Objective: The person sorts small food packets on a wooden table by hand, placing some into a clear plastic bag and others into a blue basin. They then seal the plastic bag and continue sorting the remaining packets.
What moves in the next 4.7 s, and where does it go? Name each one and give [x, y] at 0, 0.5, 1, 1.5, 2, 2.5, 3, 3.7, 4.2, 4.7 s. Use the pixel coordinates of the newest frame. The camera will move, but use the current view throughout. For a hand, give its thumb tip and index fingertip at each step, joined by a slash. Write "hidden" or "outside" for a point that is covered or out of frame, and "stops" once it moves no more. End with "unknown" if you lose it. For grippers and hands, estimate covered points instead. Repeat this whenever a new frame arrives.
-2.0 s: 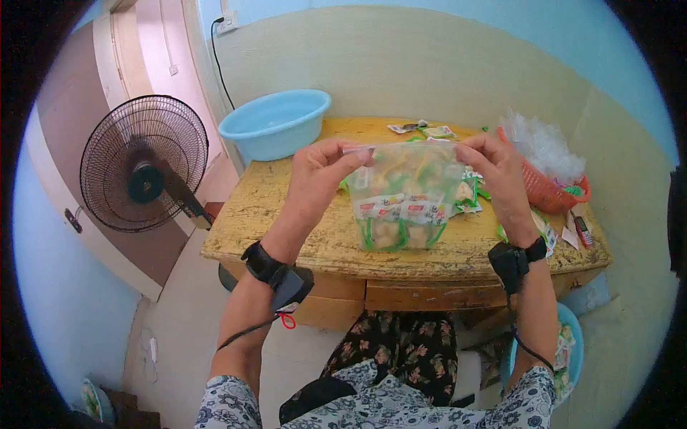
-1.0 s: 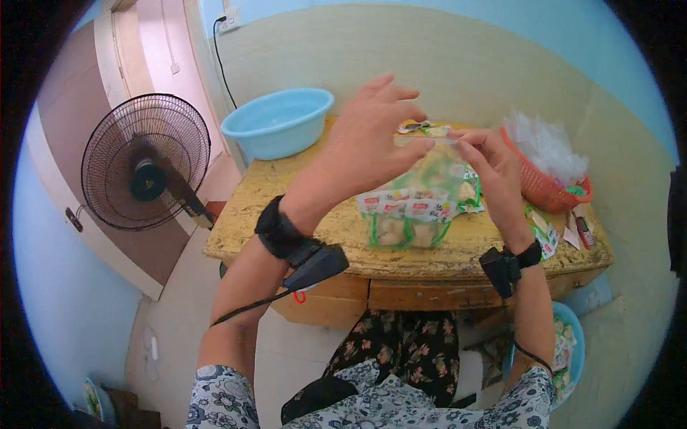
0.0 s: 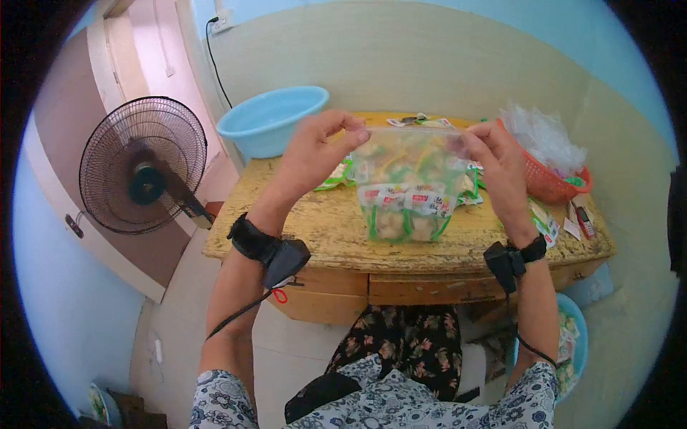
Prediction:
clear zip bag filled with green snack packets: [410, 184] [411, 185] [412, 187] [415, 186] [408, 197] [408, 199] [408, 203] [407, 227] [402, 228] [424, 227]
left hand: [365, 135]/[362, 130] [360, 139]/[364, 137] [368, 158]/[381, 163] [388, 196]/[380, 161] [402, 219]/[398, 185] [388, 210]/[391, 184] [386, 223]/[377, 185] [381, 231]/[380, 209] [382, 225]/[383, 210] [374, 216]/[374, 196]
right hand: [468, 136]/[461, 137] [470, 136]/[463, 137] [455, 164]/[444, 160] [461, 168]/[448, 166] [440, 163]/[427, 152] [447, 166]/[436, 164] [439, 160]/[440, 173] [431, 224]/[436, 224] [413, 188]/[415, 182] [444, 209]/[451, 216]

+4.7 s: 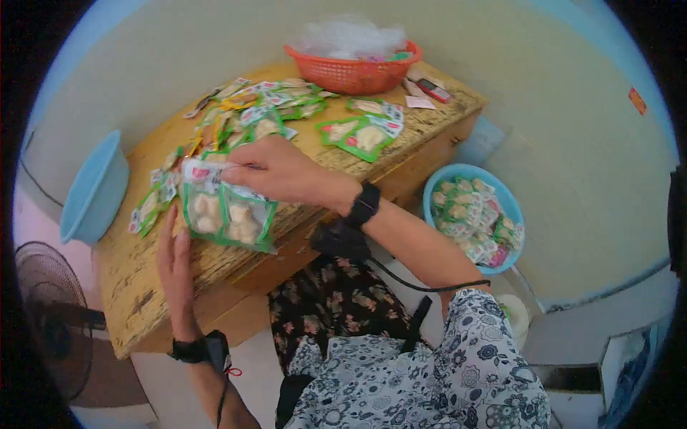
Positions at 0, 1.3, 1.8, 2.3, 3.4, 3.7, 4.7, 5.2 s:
clear zip bag filled with green snack packets: [228, 206] [504, 207] [492, 195] [492, 195] hidden hidden hidden hidden
clear plastic zip bag: hidden hidden hidden hidden hidden hidden [212, 215] [214, 231]
left hand: [181, 230]/[175, 208] [164, 236]/[160, 223] [180, 229]/[174, 213] [186, 229]/[176, 212] [191, 237]/[185, 218] [190, 235]/[184, 218] [162, 247]/[152, 229] [177, 257]/[158, 243]
right hand: [226, 177]/[244, 176] [506, 223]/[508, 225] [503, 211]/[503, 206] [422, 165]/[418, 159] [363, 52]/[362, 42] [362, 46]/[363, 37] [243, 187]/[231, 193] [243, 205]/[244, 155]

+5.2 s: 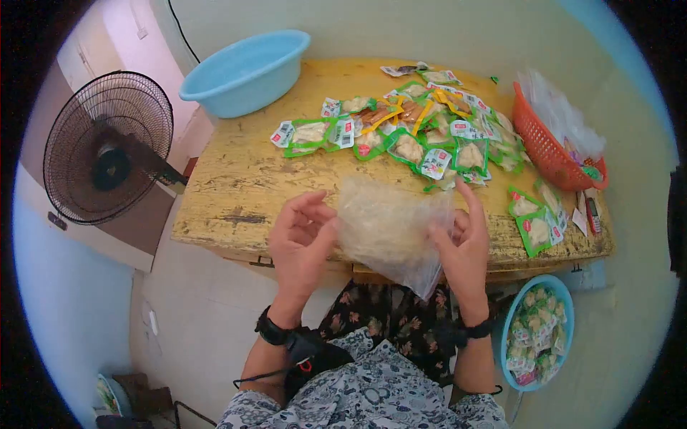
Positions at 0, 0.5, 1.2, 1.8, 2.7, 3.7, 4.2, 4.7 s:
clear plastic zip bag: [393, 231] [378, 215] [390, 203] [400, 200] [384, 199] [390, 201] [385, 191] [385, 211]
green and white snack packet: [540, 232] [540, 232] [540, 232] [537, 230] [452, 226] [503, 238] [442, 245] [380, 233]
left hand: [335, 223]/[323, 194] [388, 258]/[408, 230] [417, 243]/[407, 236] [402, 216]/[395, 217] [404, 221]/[399, 222] [412, 225]/[404, 223] [414, 230]/[410, 223] [448, 271]/[444, 261]
right hand: [433, 227]/[460, 182] [428, 222]/[447, 180] [449, 223]/[473, 188] [533, 241]/[542, 225] [486, 236]/[506, 209] [533, 251]/[539, 240] [465, 254]/[470, 244] [428, 248]/[427, 241]

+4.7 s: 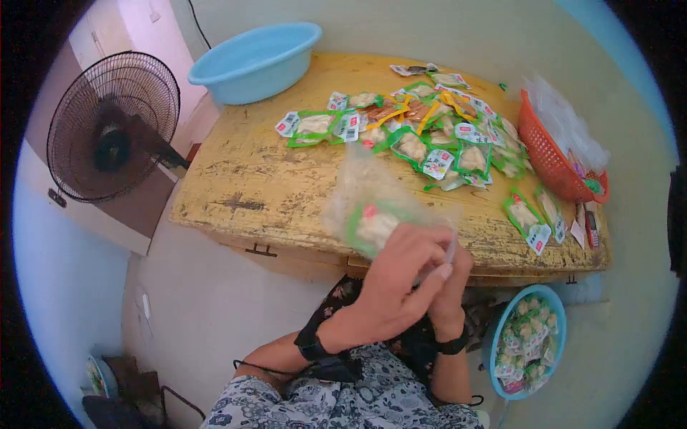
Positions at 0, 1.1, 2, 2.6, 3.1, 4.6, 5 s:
clear plastic zip bag: [384, 206] [391, 199] [394, 204] [385, 199] [389, 204] [360, 201] [356, 210]
green and white snack packet: [378, 228] [378, 208] [404, 222] [387, 216] [401, 217] [368, 214] [348, 218]
left hand: [443, 270]/[440, 259] [326, 234]/[327, 220] [460, 408]/[502, 349] [490, 380]/[537, 275] [560, 374]/[627, 222] [288, 208]/[281, 202] [292, 199]/[276, 166]
right hand: [425, 247]/[424, 239] [411, 221]/[425, 201] [419, 219]/[426, 199] [415, 220]/[423, 200] [416, 223]/[424, 202] [412, 214]/[415, 195] [400, 221]/[394, 192]

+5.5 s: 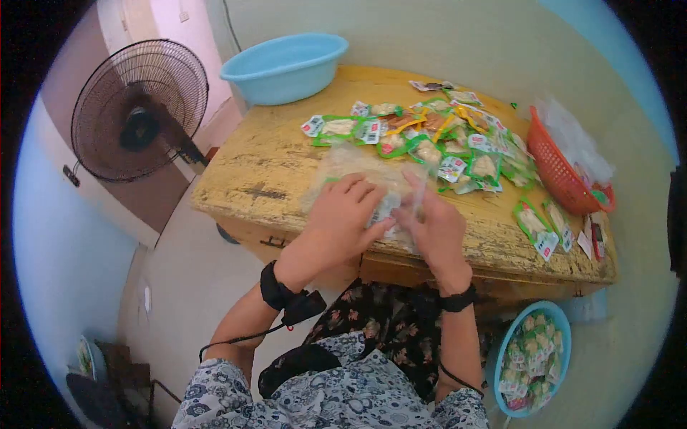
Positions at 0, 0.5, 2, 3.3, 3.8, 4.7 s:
clear plastic zip bag: [374, 191] [383, 196] [382, 193] [391, 203] [387, 203] [391, 192]
green and white snack packet: [383, 211] [370, 205] [356, 203] [364, 218] [372, 218] [379, 207]
green and white snack packet: [536, 228] [536, 219] [492, 247] [402, 187] [405, 175] [394, 169]
left hand: [387, 225]/[385, 192] [394, 231]/[391, 193] [425, 234]/[417, 224] [449, 258]/[449, 244] [331, 189]/[316, 153] [347, 184]/[336, 157]
right hand: [400, 212]/[408, 179] [524, 227]/[529, 217] [518, 252]/[528, 249] [429, 210]/[431, 189] [407, 198]/[427, 166] [403, 191]/[406, 164]

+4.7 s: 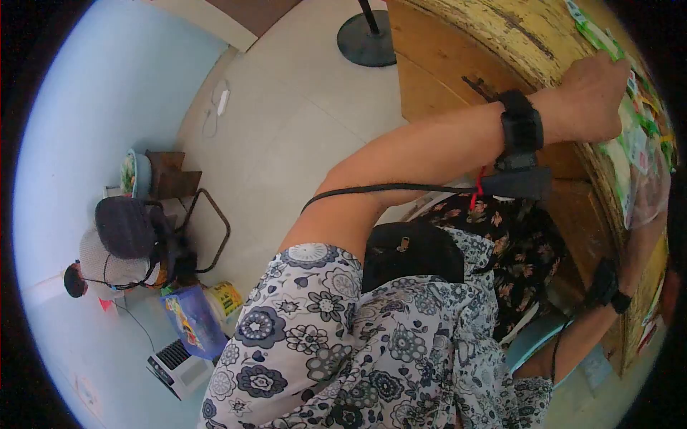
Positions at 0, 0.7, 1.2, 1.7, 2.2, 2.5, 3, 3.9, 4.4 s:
clear plastic zip bag: [635, 166] [631, 171] [640, 173] [643, 188] [644, 190] [640, 183] [654, 201] [647, 185] [645, 200]
green and white snack packet: [616, 163] [617, 181] [626, 187] [629, 199] [630, 203] [627, 194] [642, 201] [624, 166] [623, 217]
green and white snack packet: [633, 137] [634, 140] [645, 153] [649, 153] [650, 156] [646, 146] [660, 163] [645, 141] [645, 148]
green and white snack packet: [656, 303] [656, 303] [656, 303] [656, 303] [653, 297] [650, 303] [644, 280] [642, 199] [621, 196]
left hand: [611, 115]/[613, 79] [623, 144]/[639, 135] [633, 161]/[650, 150] [624, 204]/[644, 177] [625, 205]/[645, 181] [624, 201]/[642, 173] [641, 246]/[660, 214] [651, 276]/[660, 273] [633, 235]/[667, 195]
right hand: [640, 174]/[650, 152] [636, 184]/[637, 176] [643, 197]/[646, 187] [655, 311]/[660, 311] [648, 308]/[657, 311] [643, 315]/[652, 315] [645, 302]/[648, 297] [655, 239]/[656, 215] [646, 235]/[650, 212]

